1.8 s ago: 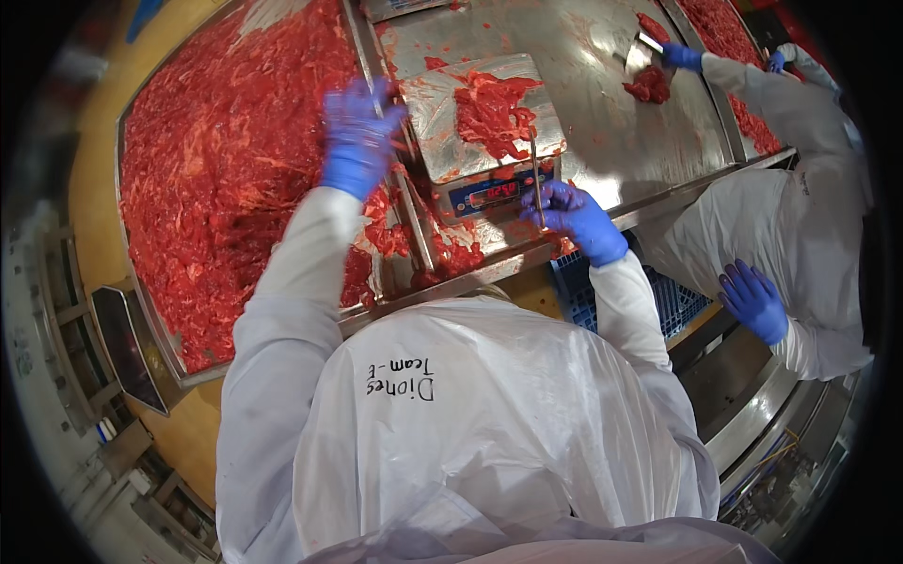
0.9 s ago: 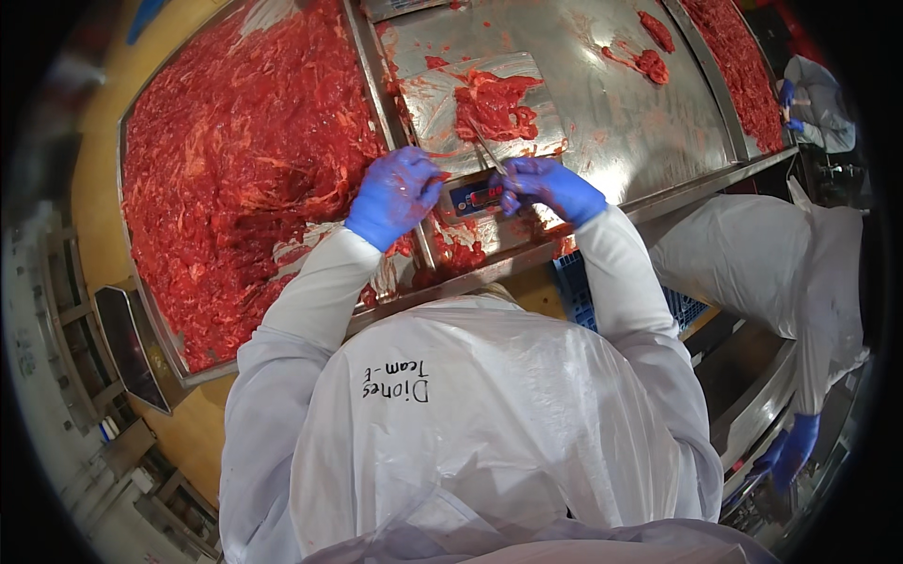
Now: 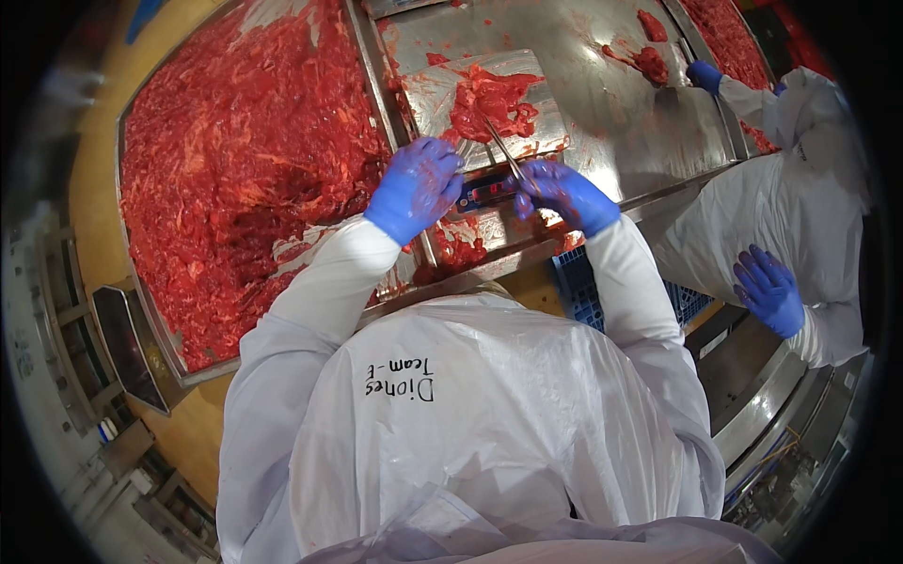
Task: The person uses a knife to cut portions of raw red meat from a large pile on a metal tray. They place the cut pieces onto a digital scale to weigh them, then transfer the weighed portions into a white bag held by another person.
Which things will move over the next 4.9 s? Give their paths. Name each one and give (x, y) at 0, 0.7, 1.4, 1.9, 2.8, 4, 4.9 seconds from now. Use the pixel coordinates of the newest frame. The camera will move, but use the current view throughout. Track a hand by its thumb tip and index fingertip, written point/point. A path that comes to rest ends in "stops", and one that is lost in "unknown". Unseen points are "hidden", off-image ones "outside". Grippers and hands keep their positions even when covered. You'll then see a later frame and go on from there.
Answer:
metal scissors: (509, 158) (466, 199) (572, 77) (590, 108) (565, 100) (489, 212) (496, 166)
portion of raw red meat: (492, 104) (492, 104) (603, 107) stops
portion of raw red meat: hidden hidden hidden (517, 100) (479, 99) (485, 109) (491, 111)
left hand: (454, 178)/(458, 163) (403, 204)/(400, 179) (341, 190)/(335, 181) (515, 129)/(520, 86) (422, 151)/(420, 140) (333, 209)/(336, 174) (434, 158)/(438, 148)
right hand: (525, 185)/(511, 188) (476, 218)/(464, 213) (550, 101)/(572, 79) (567, 124)/(568, 111) (554, 136)/(543, 110) (494, 247)/(488, 240) (504, 195)/(494, 190)

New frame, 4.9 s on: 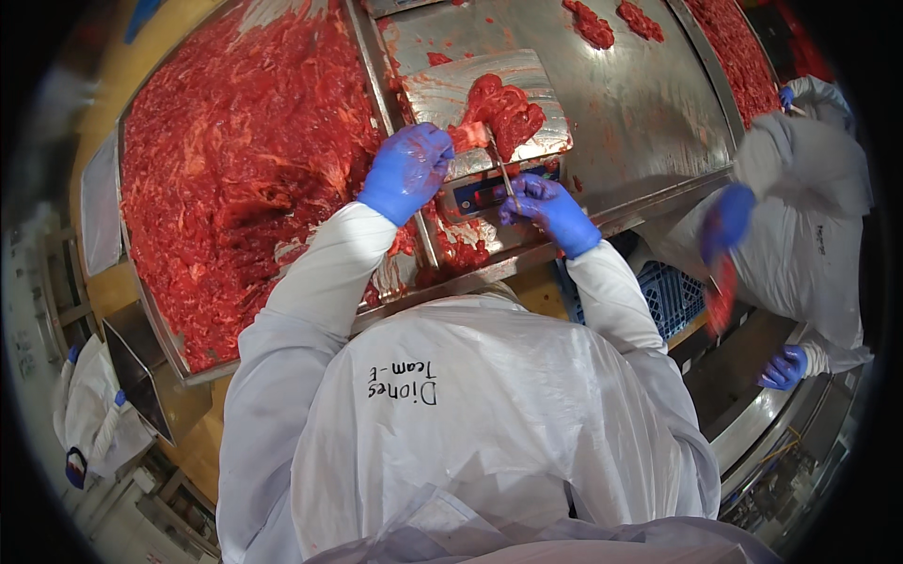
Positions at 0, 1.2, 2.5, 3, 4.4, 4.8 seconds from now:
metal scissors: (504, 172) (459, 156) (450, 144) (527, 150) (482, 210) (481, 210)
portion of raw red meat: (501, 116) (479, 105) (576, 108) stops
left hand: (441, 162)/(445, 151) (431, 163)/(428, 152) (394, 180)/(393, 185) (370, 119)/(340, 79) (372, 144)/(369, 137) (581, 73)/(594, 56)
right hand: (511, 203)/(500, 196) (456, 162)/(454, 167) (453, 149)/(447, 158) (547, 172)/(548, 160) (490, 237)/(494, 215) (487, 235)/(491, 211)

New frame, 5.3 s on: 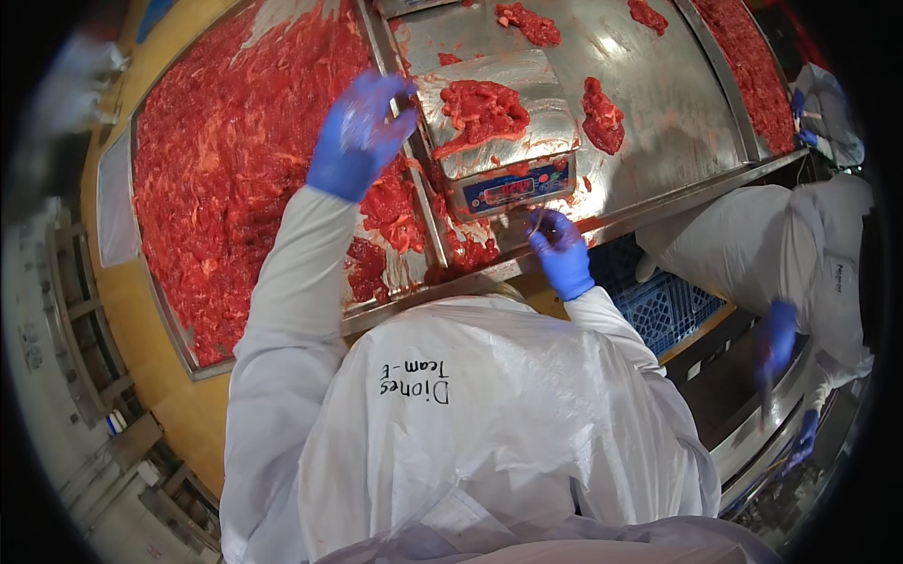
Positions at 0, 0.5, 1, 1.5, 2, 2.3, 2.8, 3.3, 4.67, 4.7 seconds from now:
metal scissors: (536, 223) (514, 220) (511, 220) (508, 152) (492, 175) (485, 166) (547, 194) (544, 174) (486, 147) (488, 144)
left hand: (417, 117)/(414, 93) (411, 166)/(408, 160) (388, 178)/(389, 170) (470, 153)/(463, 141) (464, 181)/(457, 172) (469, 205)/(462, 195) (353, 197)/(344, 182) (460, 169)/(462, 163) (461, 182)/(460, 175) (459, 181)/(458, 175)
right hand: (528, 234)/(535, 214) (517, 244)/(520, 223) (519, 245)/(519, 225) (506, 182)/(503, 167) (502, 201)/(493, 200) (499, 191)/(489, 190) (543, 221)/(534, 209) (548, 200)/(536, 192) (502, 168)/(501, 170) (501, 168)/(501, 168)

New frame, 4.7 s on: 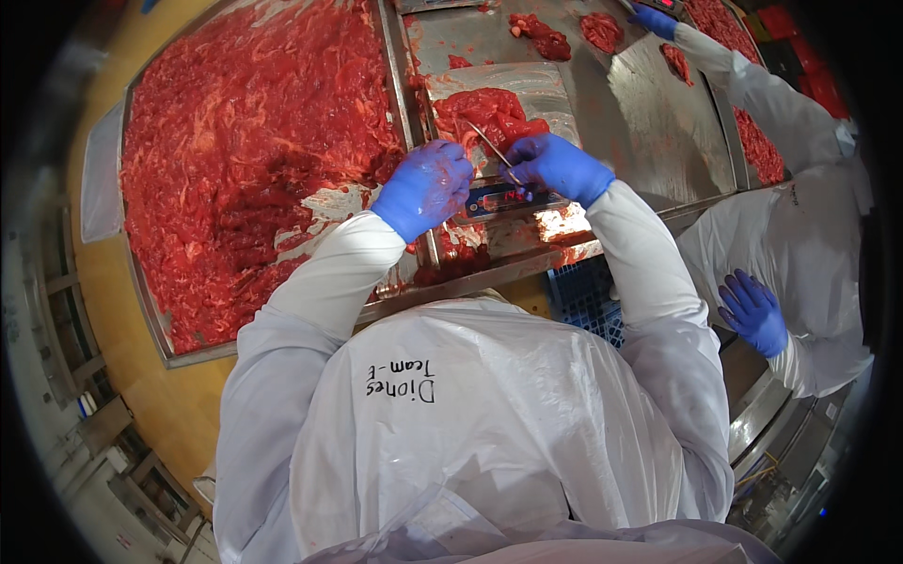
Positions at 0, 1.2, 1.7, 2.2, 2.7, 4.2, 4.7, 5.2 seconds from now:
metal scissors: (495, 152) (469, 223) (519, 191) (523, 163) (495, 187) (516, 254) (544, 129) (399, 156)
portion of raw red meat: (485, 118) (504, 125) (504, 125) (504, 125) (504, 125) (504, 125) (508, 124) (614, 138)
left hand: (461, 186)/(461, 179) (385, 226)/(395, 220) (438, 157)/(435, 136) (398, 192)/(399, 183) (445, 171)/(444, 163) (327, 194)/(323, 174) (466, 132)/(468, 84) (375, 169)/(365, 142)
right hand: (505, 177)/(505, 177) (497, 250)/(492, 242) (520, 217)/(512, 209) (525, 199)/(511, 192) (510, 203)/(488, 214) (521, 271)/(511, 255) (528, 142)/(527, 134) (431, 167)/(433, 117)

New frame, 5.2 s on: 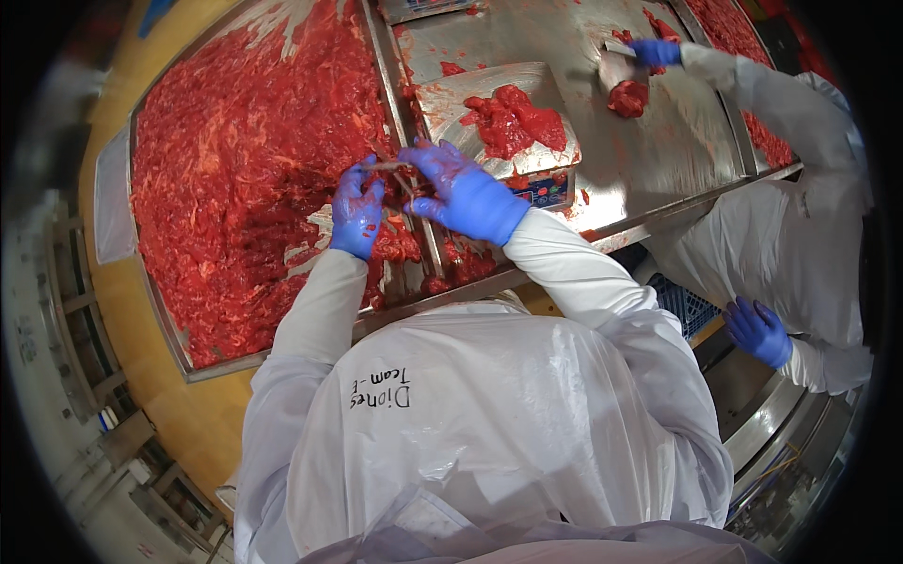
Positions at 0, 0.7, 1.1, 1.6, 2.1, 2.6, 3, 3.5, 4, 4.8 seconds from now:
metal scissors: (397, 169) (489, 234) (501, 227) (499, 241) (500, 229) (534, 187) (553, 213) (568, 219) (532, 131) (506, 205)
portion of raw red meat: hidden hidden (514, 133) (494, 131) (494, 131) (494, 131) (494, 131) (494, 131) (508, 128) (512, 127)
left hand: (377, 182)/(366, 156) (407, 231)/(408, 215) (506, 148)/(518, 123) (442, 191)/(442, 180) (426, 207)/(422, 184) (461, 159)/(464, 153) (437, 232)/(436, 219) (388, 168)/(388, 144) (468, 142)/(472, 97) (450, 169)/(446, 165)
right hand: (429, 178)/(427, 128) (497, 267)/(499, 237) (503, 256)/(513, 226) (498, 269)/(506, 236) (500, 258)/(502, 243) (540, 218)/(523, 210) (556, 250)/(544, 239) (553, 249)/(553, 234) (511, 166)/(514, 151) (515, 236)/(504, 237)

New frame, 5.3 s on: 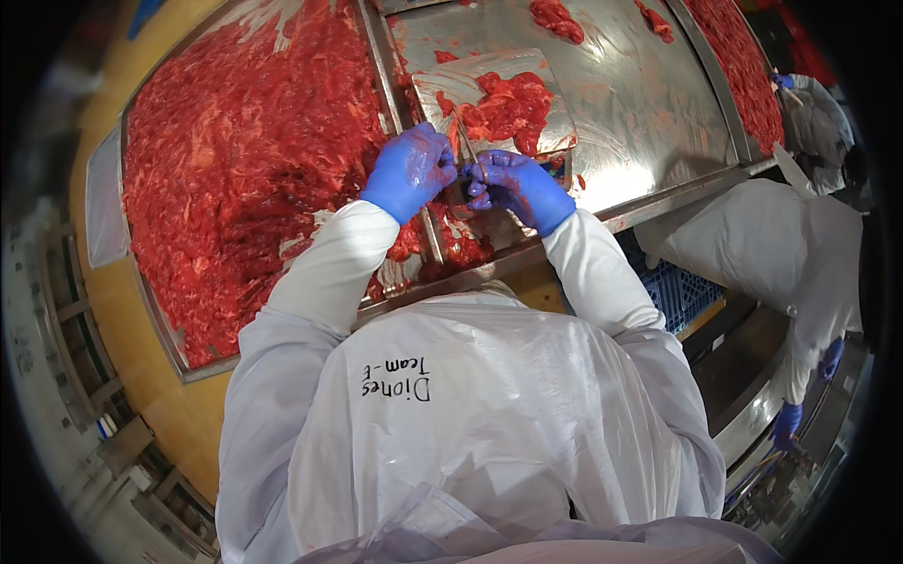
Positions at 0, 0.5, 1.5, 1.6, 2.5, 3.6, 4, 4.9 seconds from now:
metal scissors: (470, 149) (468, 127) (541, 180) (551, 195) (471, 99) (511, 214) (531, 220) (539, 205)
portion of raw red meat: (505, 110) (506, 105) (507, 109) (507, 109) (520, 92) (621, 88) (621, 88) hidden
portion of raw red meat: hidden hidden hidden hidden hidden (523, 86) (503, 102) (503, 102)
left hand: (446, 169)/(440, 164) (449, 147)/(448, 129) (458, 192)/(460, 179) (416, 235)/(421, 226) (387, 114)/(380, 87) (507, 111)/(506, 71) (387, 210)/(394, 196) (376, 177)/(365, 158)
right hand: (478, 170)/(466, 173) (471, 133)/(459, 144) (549, 226)/(533, 212) (561, 240)/(546, 229) (461, 133)/(462, 100) (514, 236)/(519, 217) (524, 234)/(529, 218) (532, 230)/(538, 212)

